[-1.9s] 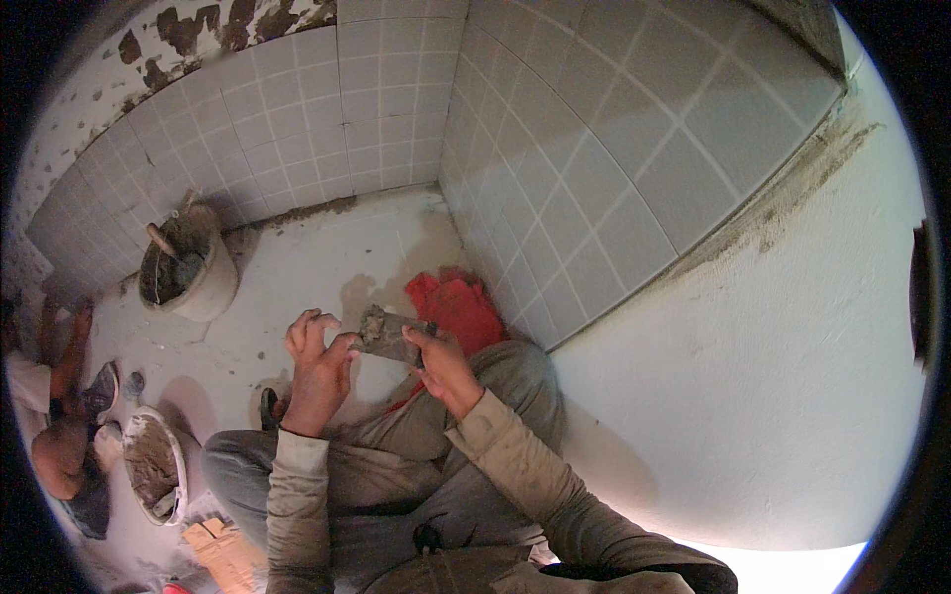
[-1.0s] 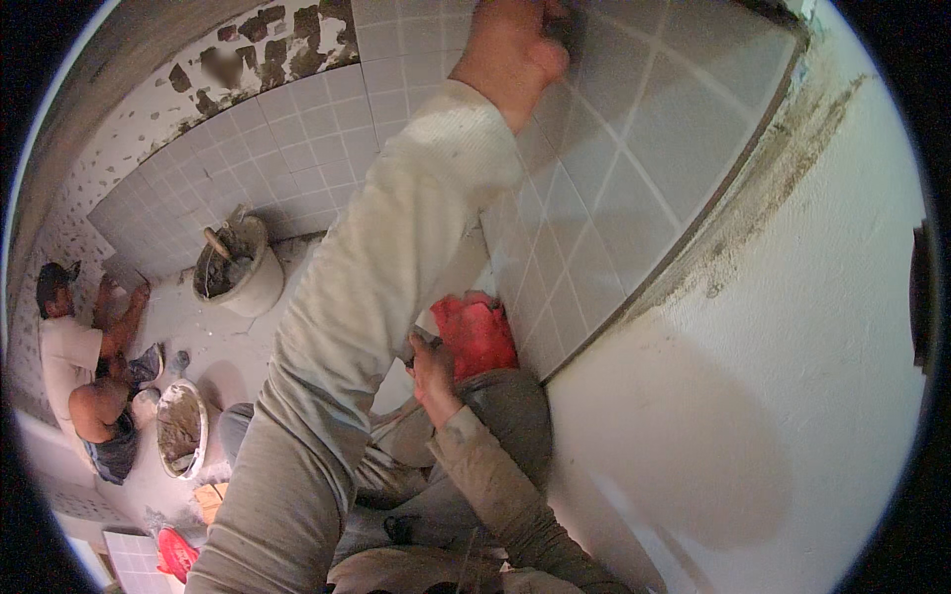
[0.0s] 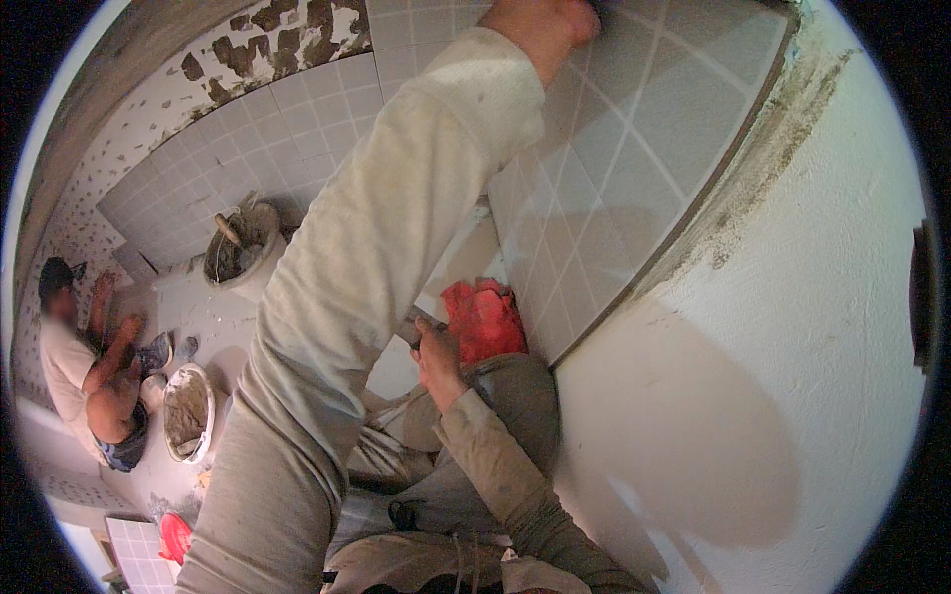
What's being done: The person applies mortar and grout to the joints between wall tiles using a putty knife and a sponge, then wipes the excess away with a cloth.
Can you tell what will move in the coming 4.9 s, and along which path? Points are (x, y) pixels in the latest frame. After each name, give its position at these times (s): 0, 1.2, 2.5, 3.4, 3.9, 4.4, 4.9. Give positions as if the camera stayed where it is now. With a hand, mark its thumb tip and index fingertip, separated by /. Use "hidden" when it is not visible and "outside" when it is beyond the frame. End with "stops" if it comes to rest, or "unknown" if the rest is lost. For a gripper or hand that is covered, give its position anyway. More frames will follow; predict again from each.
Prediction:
left hand: outside outside outside outside (546, 5)/(555, 1) outside outside

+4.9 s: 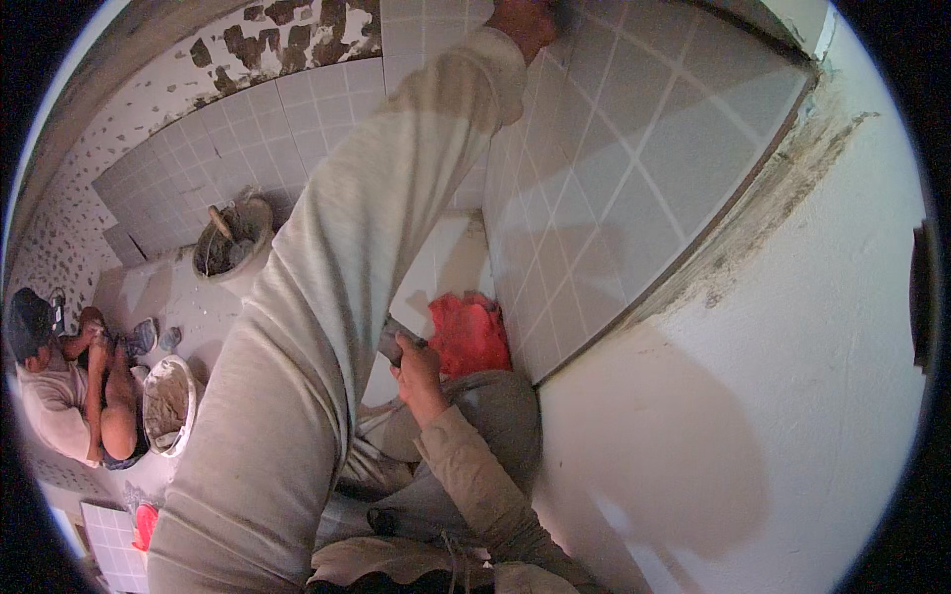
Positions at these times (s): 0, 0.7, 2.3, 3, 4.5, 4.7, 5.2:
metal putty knife: (395, 340) (390, 344) (399, 336) (356, 347) (318, 321) stops
red cloth: (468, 333) (468, 333) (468, 333) (468, 333) (452, 264) (501, 218) (526, 210)
left hand: (545, 9)/outside outside (319, 342)/(305, 329) (290, 322)/(271, 318) (296, 335)/(281, 325) stops
right hand: (399, 332)/(402, 334) (394, 333)/(396, 336) (414, 339)/(416, 341) (354, 346)/(352, 344) (526, 123)/(529, 93) (565, 76)/(565, 51) (602, 82)/(614, 62)

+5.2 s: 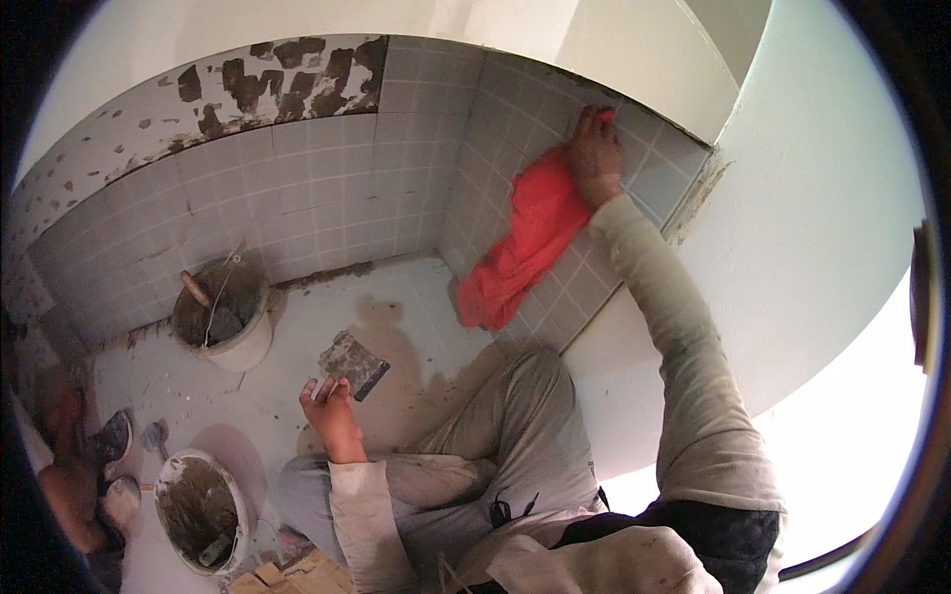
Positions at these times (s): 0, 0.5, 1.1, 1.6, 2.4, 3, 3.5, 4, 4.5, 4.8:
metal putty knife: (354, 365) (353, 369) (350, 373) (347, 375) (346, 364) (352, 374) (335, 352) (198, 523) (291, 562) (284, 578)
red cloth: (532, 230) (573, 248) (553, 234) (534, 229) (497, 228) (448, 333) (433, 357) stops
left hand: (340, 382)/(314, 379) (341, 385)/(316, 381) (335, 389)/(313, 383) (336, 389)/(311, 385) (338, 385)/(310, 383) (336, 387)/(307, 385) (316, 368)/(284, 372) (192, 536)/(170, 545) (288, 576)/(266, 584) (280, 591)/outside
right hand: (576, 140)/(582, 125) (622, 150)/(629, 133) (590, 117)/(594, 107) (566, 108)/(567, 102) (502, 126)/(503, 114) (464, 271)/(463, 260) (456, 318)/(451, 309) (458, 324)/(451, 322) stops

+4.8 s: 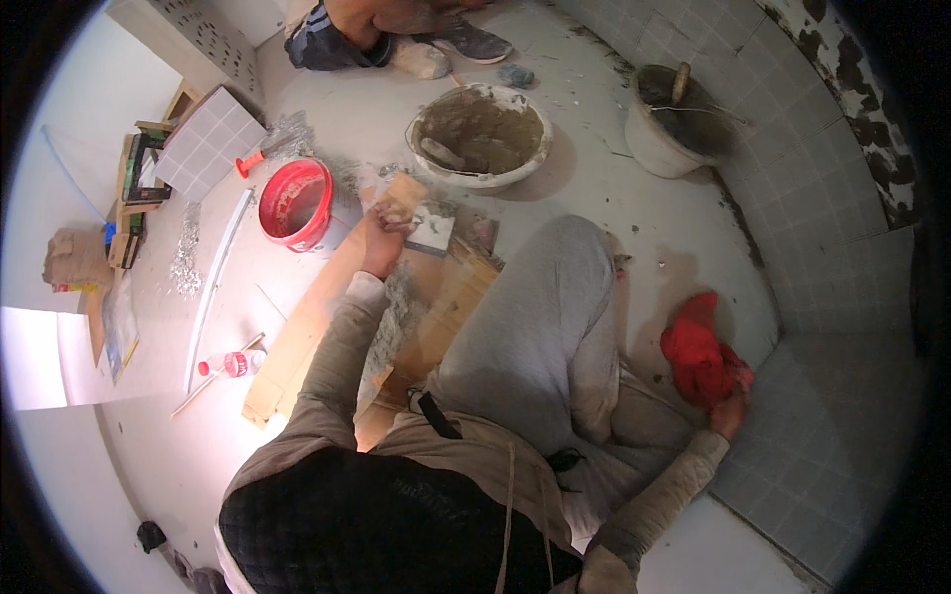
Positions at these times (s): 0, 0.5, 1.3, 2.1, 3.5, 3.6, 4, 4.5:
metal putty knife: (431, 229) (401, 218) (422, 228) stops
red cloth: (700, 353) (700, 354) (725, 369) (714, 365) stops
left hand: (412, 226)/(392, 206) (384, 221)/(362, 209) (710, 281)/(729, 317) (573, 303)/(566, 285) (337, 216)/(341, 204) (334, 218)/(338, 207) (330, 222)/(331, 214) (326, 221)/(322, 218)
right hand: (737, 380)/(734, 370) (727, 379)/(727, 371) (746, 382)/(745, 373) (742, 378)/(742, 365) (747, 404)/(746, 395) stops

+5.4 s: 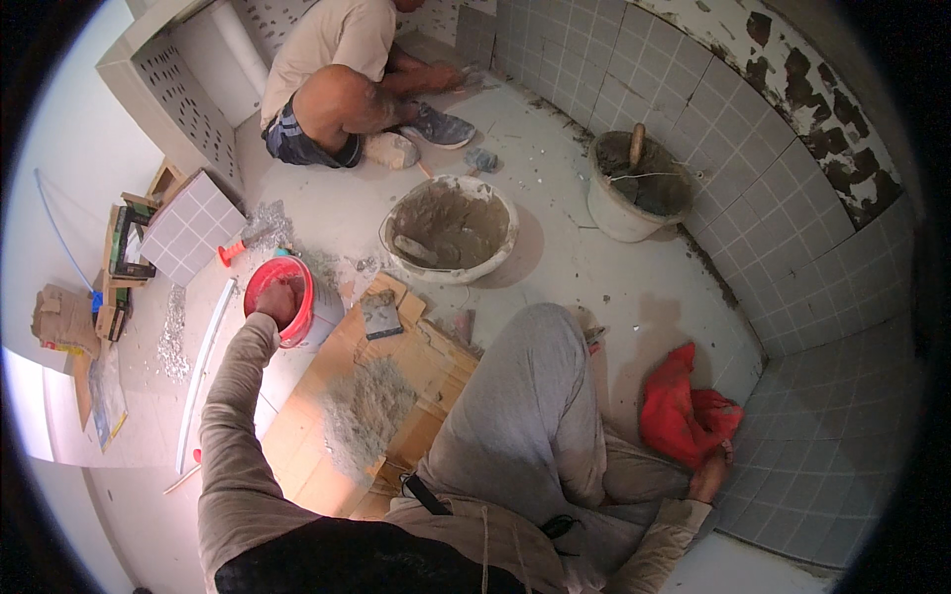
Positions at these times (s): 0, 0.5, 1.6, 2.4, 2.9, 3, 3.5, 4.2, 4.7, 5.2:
gray-green sponge: hidden (289, 281) hidden hidden hidden hidden hidden hidden hidden (846, 334)
left hand: (297, 294)/(288, 297) (292, 278)/(295, 275) (277, 267)/(279, 290) (276, 268)/(276, 284) (275, 270)/(275, 284) (277, 270)/(277, 284) (279, 271)/(278, 284) (276, 266)/(283, 277) (214, 266)/(232, 254) (852, 340)/(851, 312)
right hand: (724, 445)/(724, 435) (723, 443)/(724, 435) (722, 443)/(723, 435) (721, 444)/(722, 434) (722, 443)/(723, 435) (722, 443)/(723, 435) (721, 439)/(721, 428) (722, 446)/(724, 433) (693, 418)/(691, 412) (668, 403)/(668, 399)

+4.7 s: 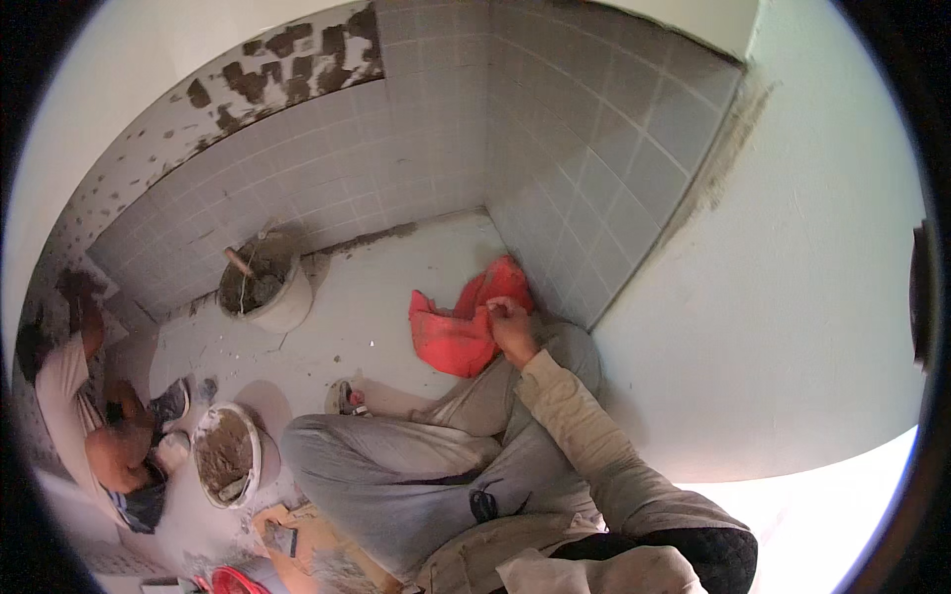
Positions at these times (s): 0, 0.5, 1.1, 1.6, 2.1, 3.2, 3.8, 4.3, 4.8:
red cloth: (464, 324) (467, 319) (486, 309) (486, 312) (485, 326) (510, 323) (497, 304) (493, 306) (488, 309)
gray-green sponge: hidden (460, 127) hidden hidden hidden (596, 106) (518, 12) (514, 5) (527, 11)
left hand: (176, 573)/(177, 558) (462, 123)/(449, 112) (530, 16)/outside (544, 26)/(539, 7) (578, 33)/(571, 11) (582, 79)/(578, 77) (518, 12)/(516, 1) (507, 25)/(517, 14) (521, 27)/(528, 14)
right hand: (491, 306)/(488, 305) (467, 323)/(464, 321) (456, 321)/(455, 320) (452, 321)/(452, 322) (452, 333)/(451, 332) (456, 328)/(455, 324) (460, 328)/(458, 325) (455, 327)/(454, 326) (451, 326)/(450, 327)

